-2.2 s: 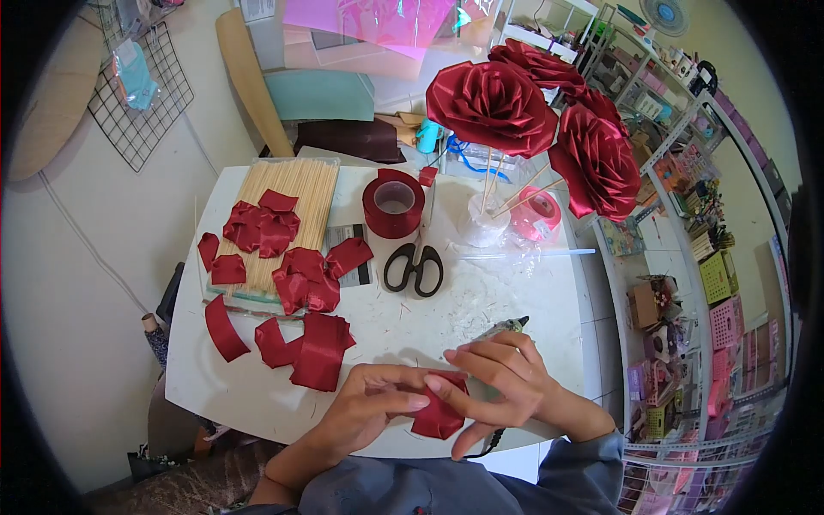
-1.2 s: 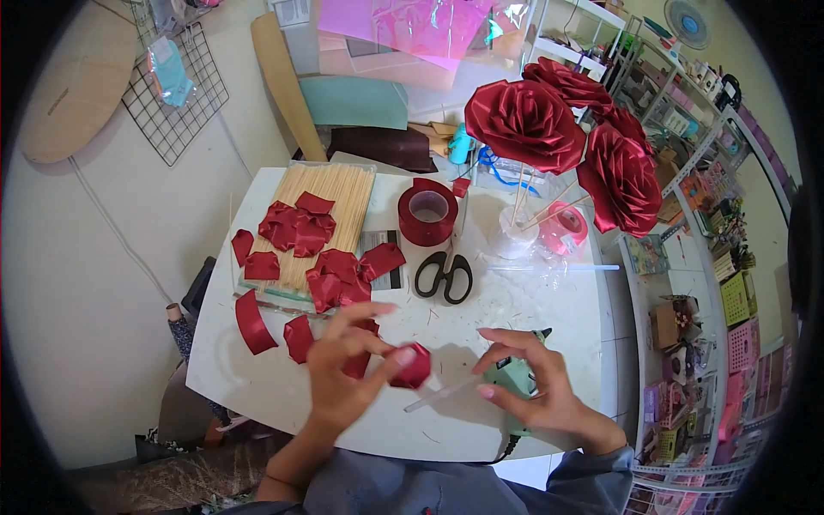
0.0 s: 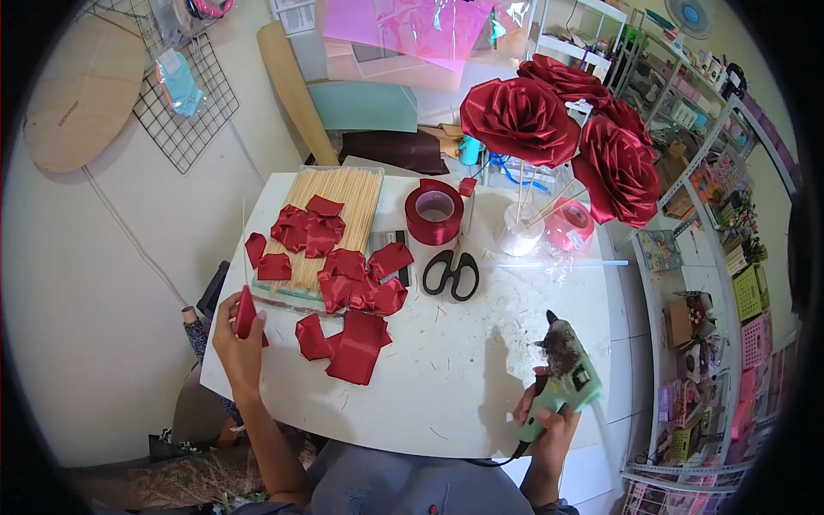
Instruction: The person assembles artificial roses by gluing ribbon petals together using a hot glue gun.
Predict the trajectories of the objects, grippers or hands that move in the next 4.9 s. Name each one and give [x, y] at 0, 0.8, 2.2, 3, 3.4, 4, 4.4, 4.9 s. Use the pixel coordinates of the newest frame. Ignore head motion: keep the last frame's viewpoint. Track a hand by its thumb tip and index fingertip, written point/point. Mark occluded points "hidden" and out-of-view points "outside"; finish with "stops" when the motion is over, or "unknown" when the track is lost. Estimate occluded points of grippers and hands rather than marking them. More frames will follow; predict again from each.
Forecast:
mint green hot glue gun: [564, 371] [530, 398] [494, 394] [483, 407] [477, 404] [527, 363] [498, 358] [507, 342]
red satin ribbon piece: [247, 315] [426, 362] [433, 368] [412, 336] [411, 336] [411, 338] [431, 360] [474, 375]
left hand: [264, 318]/[243, 296] [431, 357]/[425, 345] [417, 363]/[430, 350] [410, 353]/[401, 319] [409, 354]/[399, 320] [409, 359]/[388, 307] [425, 367]/[419, 321] [472, 381]/[474, 336]
right hand: [540, 404]/[541, 375] [494, 422]/[494, 399] [466, 414]/[475, 402] [453, 428]/[468, 416] [449, 426]/[462, 412] [509, 391]/[529, 374] [506, 389]/[530, 362] [496, 369]/[502, 340]

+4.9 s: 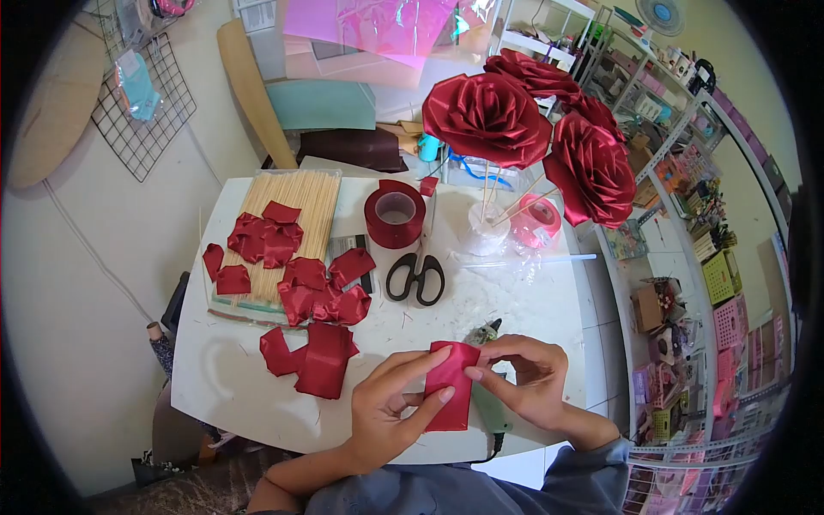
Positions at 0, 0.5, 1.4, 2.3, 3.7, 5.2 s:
red satin ribbon piece: [449, 385] [450, 391] [448, 396] [451, 400] [439, 390] [436, 373]
left hand: [447, 392]/[446, 347] [449, 397]/[448, 352] [445, 402]/[448, 357] [453, 405]/[460, 359] [436, 394]/[433, 344] [435, 394]/[418, 339]
right hand: [471, 377]/[475, 348] [476, 382]/[469, 369] [474, 391]/[463, 375] [465, 376]/[490, 348] [466, 422]/[458, 413] [454, 399]/[479, 370]

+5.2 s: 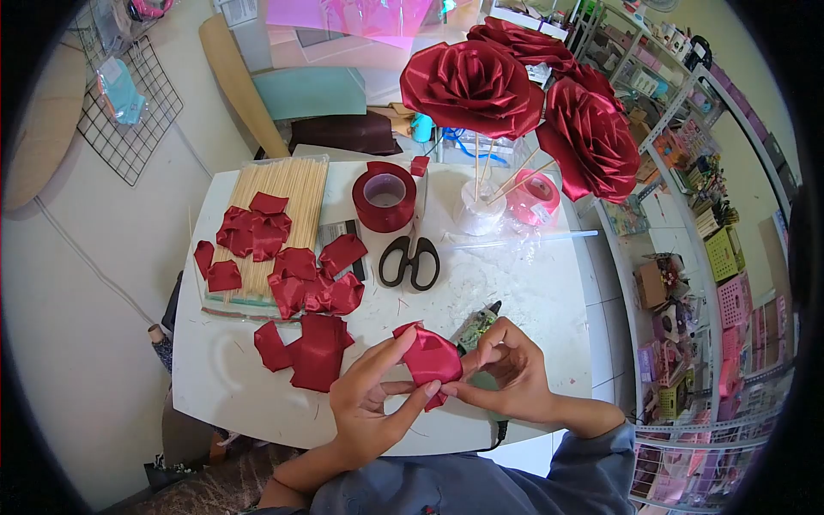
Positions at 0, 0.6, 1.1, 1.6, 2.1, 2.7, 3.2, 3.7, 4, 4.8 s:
mint green hot glue gun: [475, 340] [475, 340] [475, 340] [475, 340] [475, 340] [475, 340] [470, 354] [515, 389] [466, 403] [484, 390]
red satin ribbon piece: [431, 363] [429, 367] [432, 390] [437, 386] [440, 372] [440, 388] [413, 373] [404, 363] stops
left hand: [431, 386]/[409, 329] [428, 393]/[390, 324] [415, 392]/[392, 331] [418, 389]/[399, 340] [416, 382]/[394, 335] [442, 405]/[431, 343] [401, 375]/[401, 338] [393, 370]/[388, 338] [392, 369]/[393, 339] [393, 371]/[393, 342]
right hand: [451, 390]/[477, 359] [447, 397]/[441, 393] [458, 400]/[469, 398] [463, 385]/[466, 384] [460, 385]/[463, 376] [460, 385]/[453, 341] [472, 396]/[509, 355] [481, 422]/[475, 390] [442, 434]/[448, 397] [457, 419]/[458, 399]

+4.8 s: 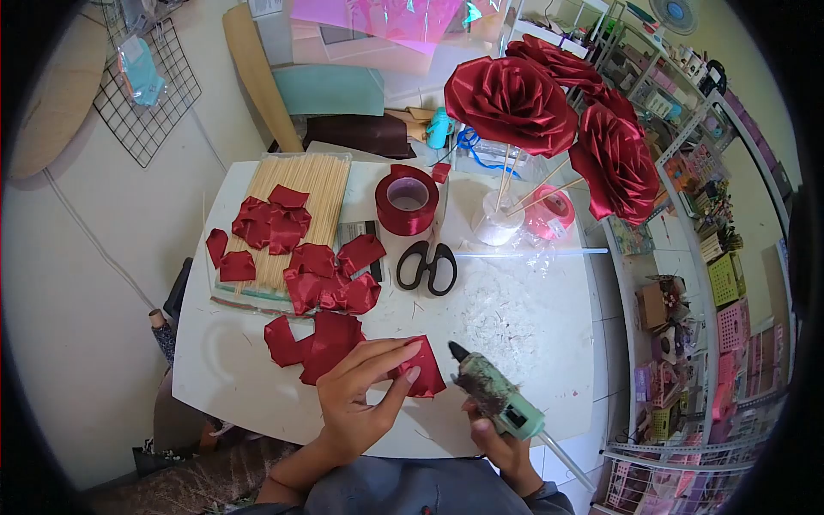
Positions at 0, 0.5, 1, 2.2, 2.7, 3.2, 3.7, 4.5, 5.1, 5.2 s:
mint green hot glue gun: [497, 395] [485, 421] [495, 396] [505, 358] stops
red satin ribbon piece: [420, 367] [412, 360] [414, 364] [450, 400] [448, 405] [448, 402] [444, 398] [440, 395] [437, 384] [442, 381]
left hand: [410, 373]/[413, 344] [398, 368]/[392, 335] [398, 369]/[392, 334] [445, 403]/[446, 368] [437, 391]/[444, 375] [435, 390]/[441, 374] [437, 386]/[425, 358] [431, 380]/[403, 355] [420, 377]/[386, 348] [421, 380]/[389, 349]
right hand: [466, 423]/[468, 404] [453, 448]/[465, 424] [468, 418]/[481, 406] [476, 373]/[467, 358] [474, 383]/[466, 369] [459, 385]/[459, 368] [457, 382]/[465, 355] [456, 376]/[476, 350] [449, 393]/[454, 344] [454, 389]/[460, 339]

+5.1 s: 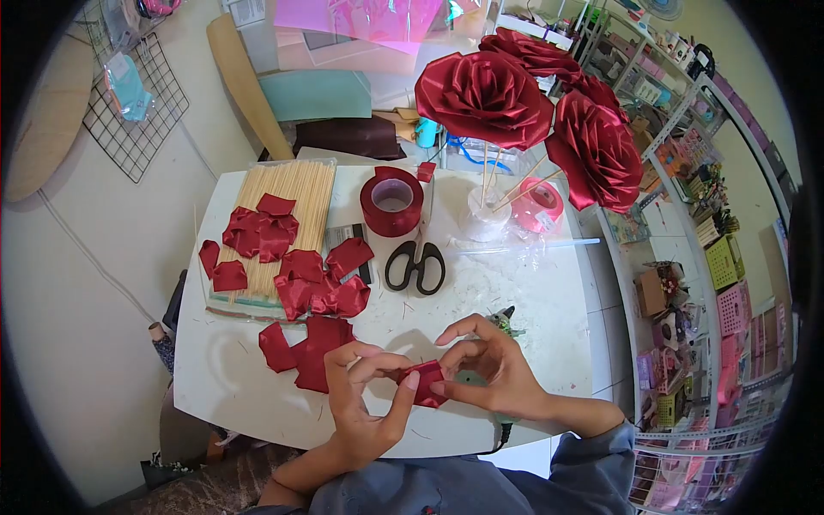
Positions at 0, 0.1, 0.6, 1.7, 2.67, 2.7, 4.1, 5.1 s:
mint green hot glue gun: [487, 355] [487, 355] [487, 355] [487, 355] [487, 355] [487, 355] [487, 355] [519, 358]
red satin ribbon piece: [426, 384] [431, 380] [446, 369] [448, 404] [443, 401] [443, 401] [437, 398] [282, 305]
left hand: [409, 377]/[373, 349] [410, 380]/[376, 350] [441, 406]/[414, 360] [436, 405]/[441, 383] [414, 407]/[431, 391] [413, 407]/[429, 393] [425, 403]/[430, 391] [254, 308]/[218, 286]
right hand: [439, 392]/[442, 343] [444, 388]/[447, 337] [452, 385]/[452, 337] [467, 383]/[446, 375] [454, 446]/[437, 383] [453, 446]/[435, 384] [472, 432]/[449, 378] [505, 397]/[525, 359]

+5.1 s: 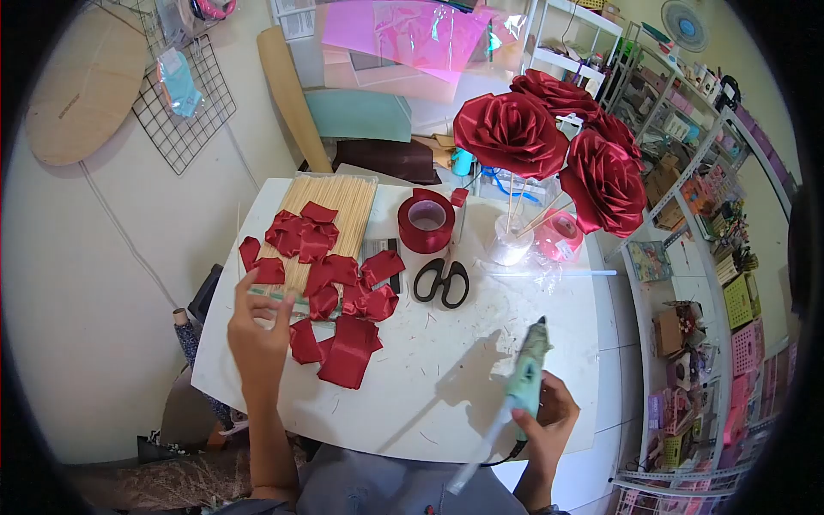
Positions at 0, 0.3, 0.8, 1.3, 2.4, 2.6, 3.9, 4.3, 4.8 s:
mint green hot glue gun: [528, 371] [582, 383] [565, 382] [562, 383] [508, 402] [505, 403] [491, 411] [484, 412] [486, 403]
red satin ribbon piece: [348, 353] [348, 353] [348, 353] [353, 353] [440, 378] [440, 379] [412, 342] [414, 343] [408, 337]
left hand: [290, 299]/[260, 275] [301, 336]/[271, 312] [298, 332]/[275, 315] [354, 349]/[328, 333] [438, 380]/[443, 348] [439, 381]/[443, 351] [415, 363]/[407, 324] [417, 365]/[408, 324] [413, 360]/[396, 314]
right hand: [511, 407]/[534, 374] [558, 398]/[553, 377] [538, 396]/[534, 383] [535, 396]/[533, 383] [475, 420]/[485, 399] [475, 419]/[483, 400] [461, 432]/[474, 413] [457, 430]/[470, 415] [462, 422]/[475, 406]

